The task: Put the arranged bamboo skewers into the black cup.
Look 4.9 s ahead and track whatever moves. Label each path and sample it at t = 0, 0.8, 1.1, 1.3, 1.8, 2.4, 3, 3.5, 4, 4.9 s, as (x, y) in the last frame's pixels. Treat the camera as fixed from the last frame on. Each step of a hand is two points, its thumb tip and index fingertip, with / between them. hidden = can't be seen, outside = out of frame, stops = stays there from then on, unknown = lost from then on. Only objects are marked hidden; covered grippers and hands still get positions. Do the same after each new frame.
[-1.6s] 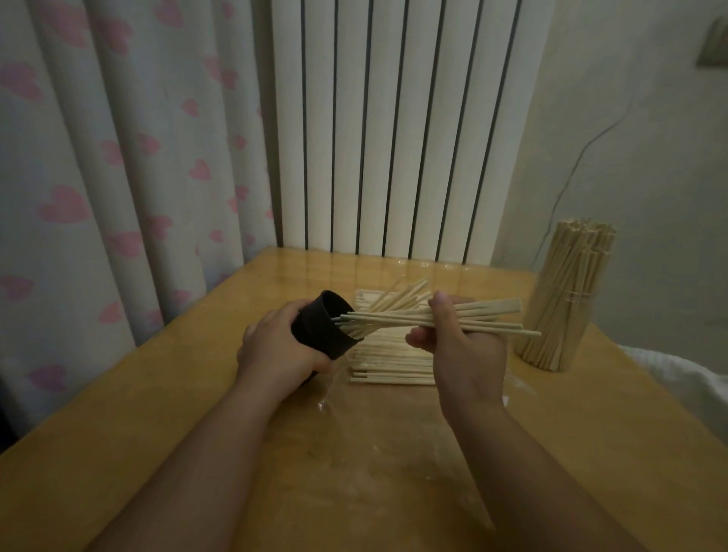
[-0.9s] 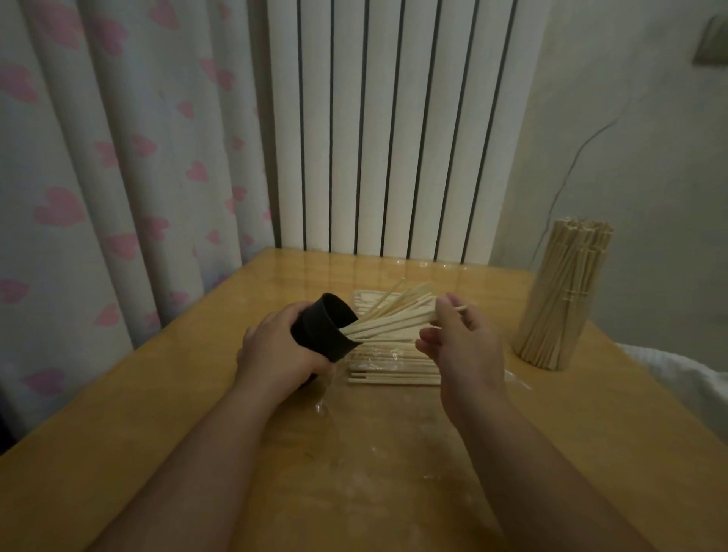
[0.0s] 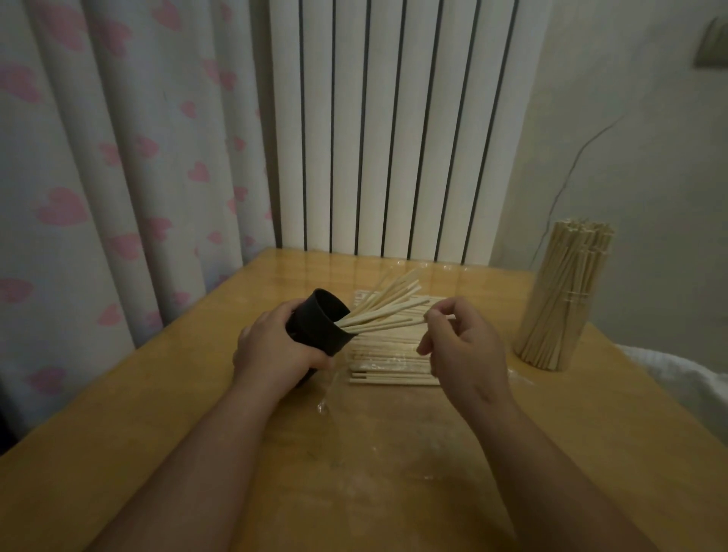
bunch of bamboo skewers: hidden (424, 380) (424, 380) (425, 385) (426, 390) (427, 390) (440, 375) (449, 328) (441, 319) (411, 326)
left hand: (334, 360)/(305, 298) (334, 358)/(305, 299) (333, 359)/(304, 298) (333, 360)/(306, 299) (336, 361)/(308, 300) (334, 360)/(306, 301) (335, 355)/(306, 298) (330, 362)/(306, 302) (327, 365)/(310, 302) (332, 374)/(319, 304)
right hand: (435, 309)/(424, 319) (396, 390)/(379, 356) (403, 372)/(390, 367) (396, 375)/(389, 371) (388, 380)/(388, 371) (391, 382)/(393, 375) (375, 365)/(397, 366) (414, 290)/(422, 300) (429, 286)/(417, 297) (435, 294)/(432, 297)

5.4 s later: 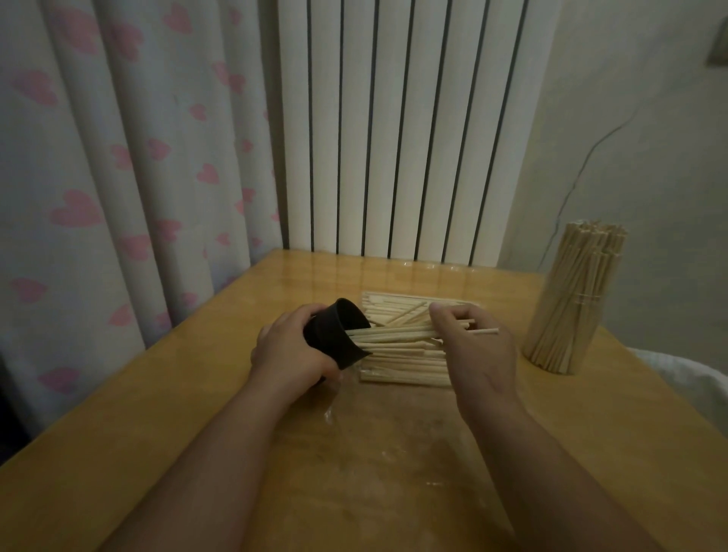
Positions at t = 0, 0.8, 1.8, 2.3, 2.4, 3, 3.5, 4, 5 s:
bunch of bamboo skewers: (400, 333) (395, 339) (392, 324) (382, 318) hidden hidden hidden hidden hidden
bunch of bamboo skewers: hidden hidden hidden hidden hidden (432, 379) (432, 379) (437, 387) (461, 339)
left hand: (340, 374)/(328, 305) (340, 376)/(327, 305) (342, 371)/(323, 304) (335, 361)/(310, 301) stops
right hand: (436, 304)/(431, 316) (426, 320)/(414, 332) (469, 292)/(453, 294) (451, 313)/(442, 329) (434, 334)/(428, 358) (418, 383)/(406, 366) (400, 373)/(402, 363) (403, 378)/(390, 369) (416, 316)/(434, 340)

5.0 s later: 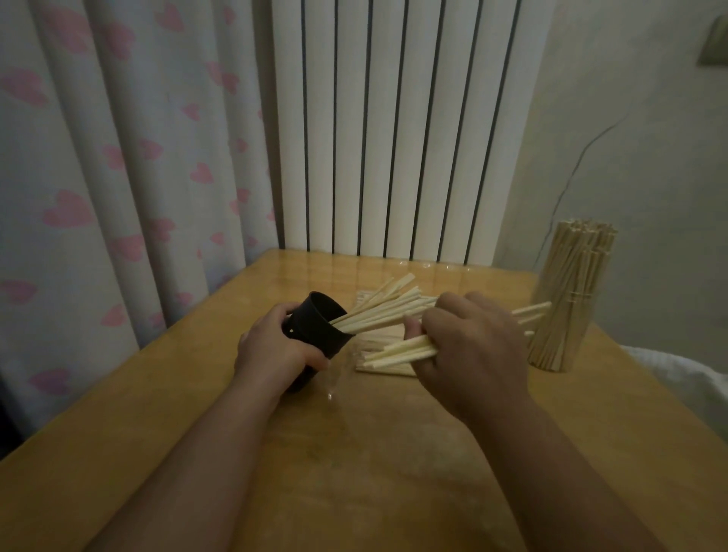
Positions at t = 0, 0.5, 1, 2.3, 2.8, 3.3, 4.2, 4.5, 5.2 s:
bunch of bamboo skewers: (452, 337) (483, 312) (441, 315) (375, 316) hidden hidden hidden hidden hidden
bunch of bamboo skewers: hidden hidden hidden hidden hidden (429, 371) (431, 384) (432, 390) (434, 394)
right hand: (407, 314)/(426, 338) (470, 279)/(454, 297) (456, 276)/(441, 306) (455, 312)/(434, 309) (413, 361)/(389, 366) (400, 374)/(400, 362) (398, 379)/(388, 368) (396, 388)/(399, 388) (395, 388)/(400, 382)

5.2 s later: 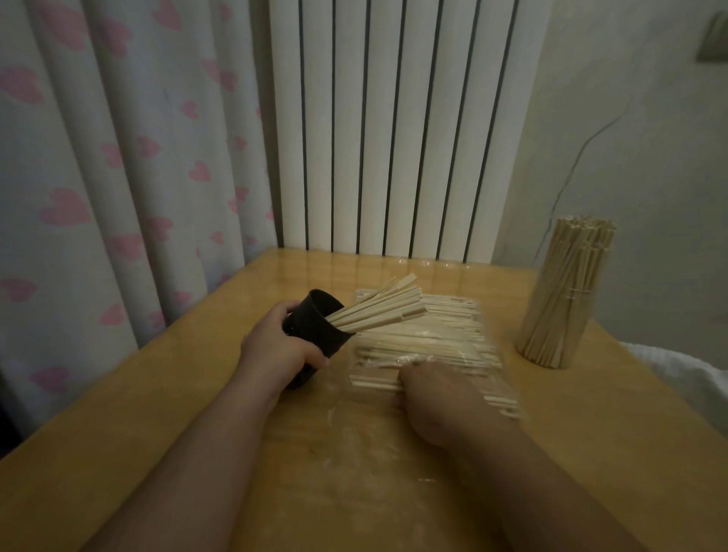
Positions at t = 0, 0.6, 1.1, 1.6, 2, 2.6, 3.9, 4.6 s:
bunch of bamboo skewers: (433, 392) (440, 344) (455, 320) (438, 318) (394, 324) (381, 325) (373, 315) hidden
right hand: (395, 386)/(400, 380) (388, 336)/(407, 352) (432, 291)/(429, 295) (446, 283)/(426, 306) (444, 294)/(441, 286) (438, 306)/(434, 279) (415, 336)/(410, 364) (413, 365)/(403, 360)

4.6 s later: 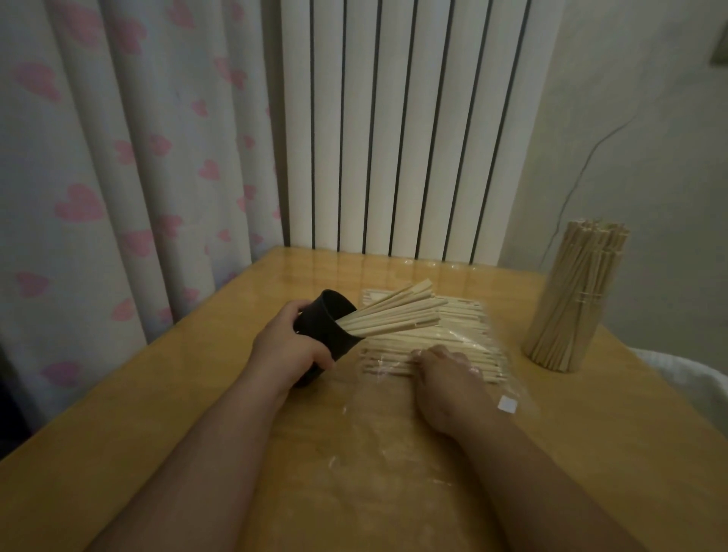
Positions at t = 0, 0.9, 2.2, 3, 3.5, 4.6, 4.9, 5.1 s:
bunch of bamboo skewers: (435, 370) (437, 385) (456, 350) (468, 313) (444, 312) (390, 322) (385, 315) hidden
right hand: (421, 366)/(410, 361) (412, 380)/(408, 379) (407, 337)/(426, 346) (447, 286)/(442, 279) (442, 288)/(437, 304) (444, 293)/(425, 281) (459, 299)/(443, 301) (441, 325)/(439, 326)

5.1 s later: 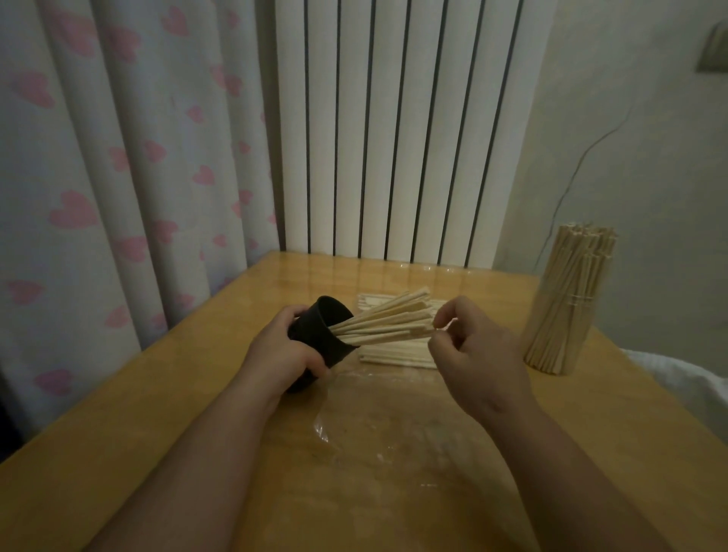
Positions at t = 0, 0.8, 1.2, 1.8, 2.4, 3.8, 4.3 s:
bunch of bamboo skewers: hidden hidden (430, 364) (430, 374) (431, 377) (448, 346) (458, 324)
right hand: (435, 330)/(433, 330) (402, 388)/(387, 373) (403, 372)/(402, 347) (404, 368)/(398, 363) (405, 369)/(400, 359) (400, 332)/(422, 353) (436, 297)/(431, 291)

